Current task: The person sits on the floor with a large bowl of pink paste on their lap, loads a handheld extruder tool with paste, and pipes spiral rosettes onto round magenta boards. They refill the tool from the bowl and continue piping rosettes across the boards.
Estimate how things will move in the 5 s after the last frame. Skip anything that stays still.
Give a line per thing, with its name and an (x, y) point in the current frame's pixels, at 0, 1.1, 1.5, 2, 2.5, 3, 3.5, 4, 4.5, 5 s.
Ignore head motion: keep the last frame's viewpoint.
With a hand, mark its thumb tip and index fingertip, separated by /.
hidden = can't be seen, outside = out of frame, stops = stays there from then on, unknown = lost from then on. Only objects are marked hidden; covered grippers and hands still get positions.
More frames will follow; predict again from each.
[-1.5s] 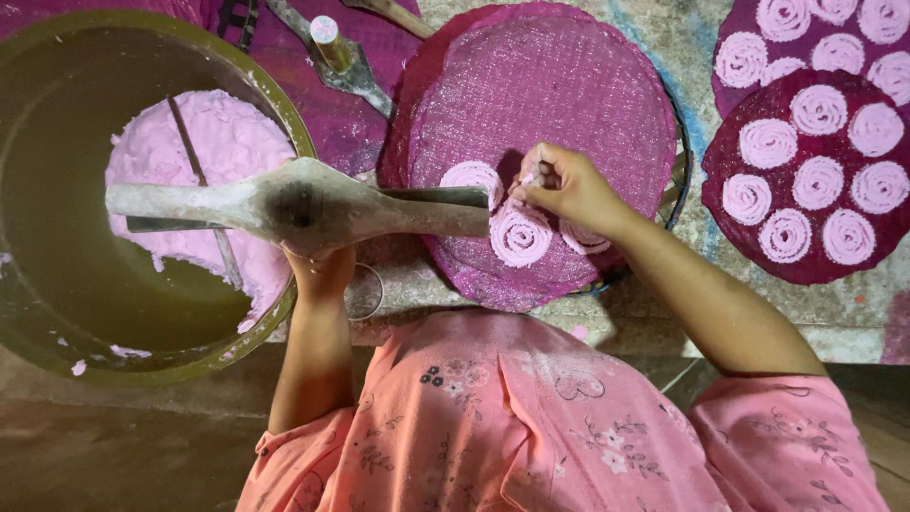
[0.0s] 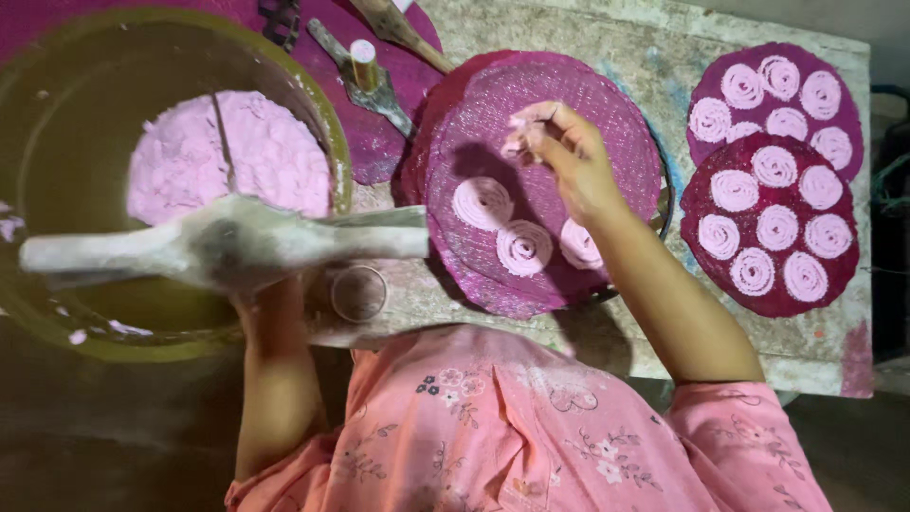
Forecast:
wooden extruder press: (235, 245) (126, 256) (184, 353) (81, 228) (169, 209) (151, 201) (113, 209) (38, 230) (50, 233) (50, 236)
thin metal knife: (225, 148) (225, 148) (225, 148) (225, 148) hidden hidden hidden hidden (224, 237) (214, 247)
left hand: (254, 204)/(215, 196) (182, 267)/(164, 241) (238, 334)/(251, 313) (98, 227)/(133, 216) (235, 247)/(240, 222) (207, 231)/(187, 196) (161, 225)/(127, 186) (94, 222)/(41, 196) (101, 232)/(51, 205) (101, 228)/(50, 206)
right hand: (523, 130)/(512, 116) (157, 325)/(201, 271) (208, 401)/(245, 351) (306, 288)/(297, 265) (207, 288)/(186, 150) (230, 218)/(223, 188) (223, 172)/(233, 148) (279, 192)/(300, 187) (308, 251)/(287, 230) (335, 298)/(344, 281)

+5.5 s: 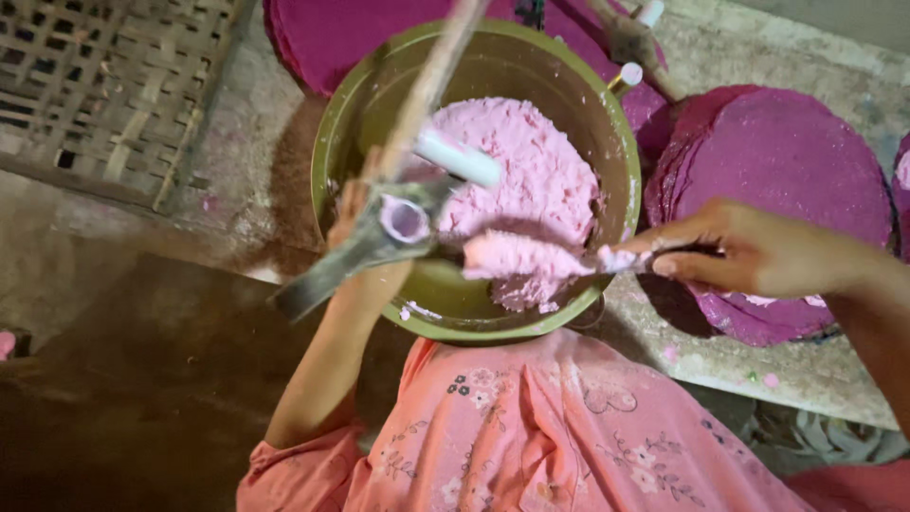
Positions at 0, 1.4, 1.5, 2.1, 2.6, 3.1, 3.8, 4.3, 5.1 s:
wooden extruder press: (401, 216) (449, 150) (432, 141) (446, 162) (445, 187) (438, 178) (431, 145) (424, 129) (732, 270)
thin metal knife: (597, 262) (522, 144) (514, 205) (581, 213) (579, 215) (577, 194) (478, 155) (508, 199) (496, 160)
left hand: (435, 216)/(413, 168) (464, 158)/(446, 114) (441, 139)/(436, 109) (483, 175)/(418, 79) (466, 207)/(447, 143) (456, 194)/(442, 118) (453, 131)/(443, 112) (419, 136)/(424, 69) (686, 300)/(692, 249)
right hand: (655, 273)/(608, 252) (565, 219)/(535, 152) (532, 233)/(516, 190) (593, 222)/(583, 217) (624, 243)/(593, 205) (636, 233)/(606, 192) (522, 212)/(507, 159) (531, 233)/(525, 191) (857, 304)/(909, 231)

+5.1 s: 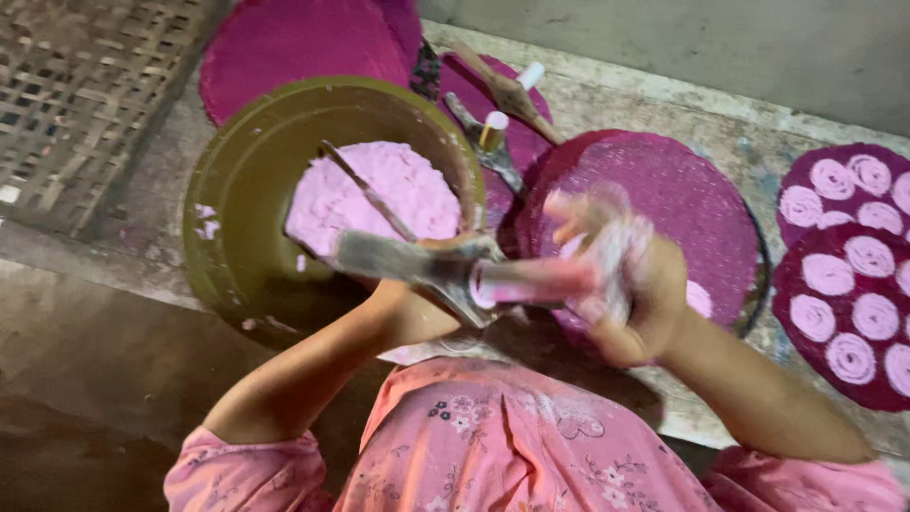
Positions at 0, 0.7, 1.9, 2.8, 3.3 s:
wooden extruder press: (505, 277) (701, 287) (674, 245) (644, 224) (637, 223)
left hand: (496, 311)/(501, 265) (654, 262)/(669, 222) (574, 173)/(602, 139) (528, 138)/(549, 130) (521, 138)/(542, 134)
right hand: (584, 302)/(583, 229) (756, 387)/(687, 308) (755, 277)/(688, 306) (712, 252)/(681, 306) (700, 258)/(677, 307)

